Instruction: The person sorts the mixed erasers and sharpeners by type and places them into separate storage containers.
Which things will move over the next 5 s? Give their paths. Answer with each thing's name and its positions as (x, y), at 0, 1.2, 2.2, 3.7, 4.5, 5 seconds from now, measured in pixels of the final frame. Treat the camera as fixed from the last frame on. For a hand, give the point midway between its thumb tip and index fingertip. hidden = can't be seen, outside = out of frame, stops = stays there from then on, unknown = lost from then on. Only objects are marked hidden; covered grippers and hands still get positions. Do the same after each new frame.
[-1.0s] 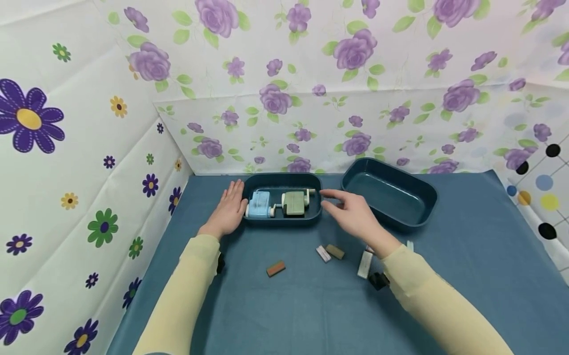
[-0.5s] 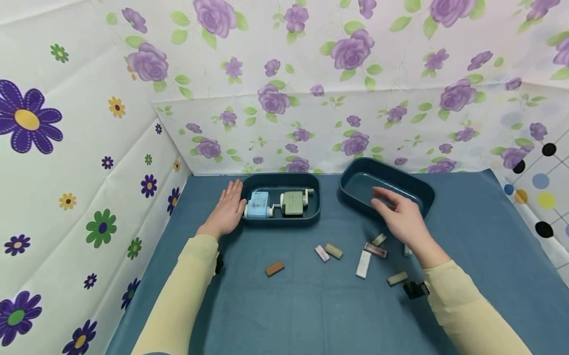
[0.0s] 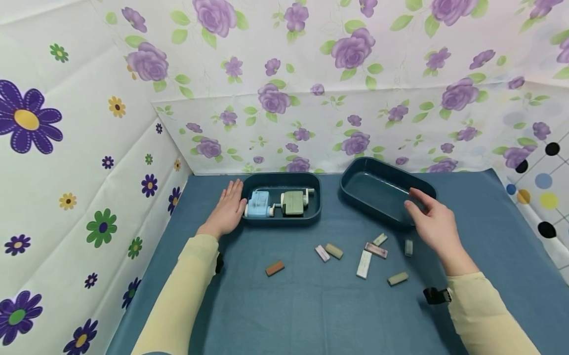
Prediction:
large dark teal plastic basket: (389, 192) (389, 193) (381, 198) (378, 198) (378, 197) (372, 198)
right hand: (402, 193) (421, 203) (419, 193) (415, 188) (416, 187) (409, 188)

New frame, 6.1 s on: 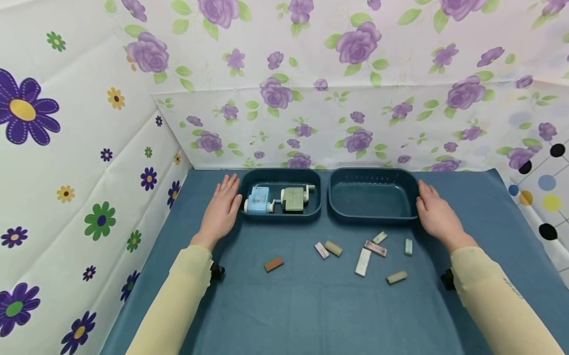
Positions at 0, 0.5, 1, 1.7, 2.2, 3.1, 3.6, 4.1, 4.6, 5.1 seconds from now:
reddish-brown eraser: (274, 264) (274, 264) (274, 264) (274, 264) hidden hidden hidden (278, 265) (291, 265) (311, 249)
left hand: (239, 187) (255, 218) (275, 250) (278, 264) (275, 259) (277, 260) (278, 260) (279, 262) (293, 261) (310, 247)

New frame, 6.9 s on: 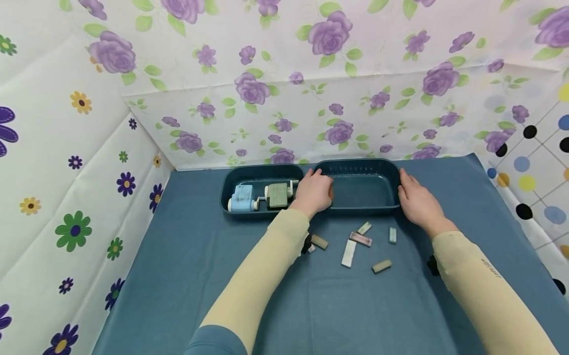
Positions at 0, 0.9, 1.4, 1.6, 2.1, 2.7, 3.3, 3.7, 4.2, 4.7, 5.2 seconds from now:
small pink-and-white eraser: (311, 248) (311, 248) (311, 248) (311, 248) (311, 248) (311, 248) (311, 248) (307, 243) (303, 241) (302, 238) (307, 240)
left hand: (325, 197) (324, 198) (327, 189) (327, 187) (316, 200) (301, 239) (305, 238) (305, 241) (302, 238) stops

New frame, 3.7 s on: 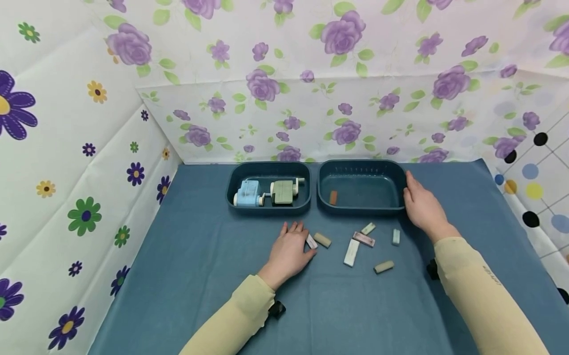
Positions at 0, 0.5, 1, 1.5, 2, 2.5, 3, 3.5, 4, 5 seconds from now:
small pink-and-white eraser: (311, 241) (308, 238) (307, 235) (311, 237) (315, 233) (316, 231) (315, 231) (316, 231) (326, 218) (349, 192)
left hand: (309, 239) (306, 235) (306, 232) (310, 234) (314, 231) (315, 229) (314, 229) (313, 229) (324, 215) (347, 192)

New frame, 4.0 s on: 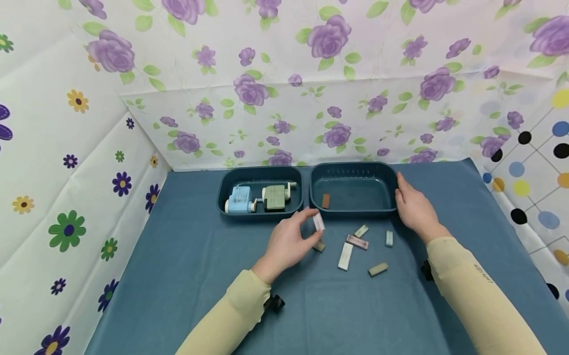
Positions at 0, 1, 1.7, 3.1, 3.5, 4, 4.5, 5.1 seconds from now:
small pink-and-white eraser: (318, 222) (340, 194) (336, 197) (334, 204) stops
left hand: (316, 219) (339, 195) (331, 202) (313, 242) (313, 245) (317, 246) (322, 252) (314, 241)

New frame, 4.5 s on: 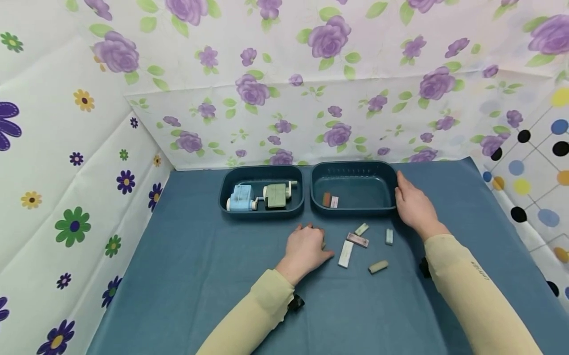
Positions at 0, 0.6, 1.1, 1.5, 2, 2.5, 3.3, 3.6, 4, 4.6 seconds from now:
tan eraser: (322, 244) (317, 242) (316, 240) (313, 237) (313, 234) (312, 231) (314, 229) stops
left hand: (323, 250) (315, 239) (311, 242) (309, 240) (309, 238) (310, 232) (312, 227) stops

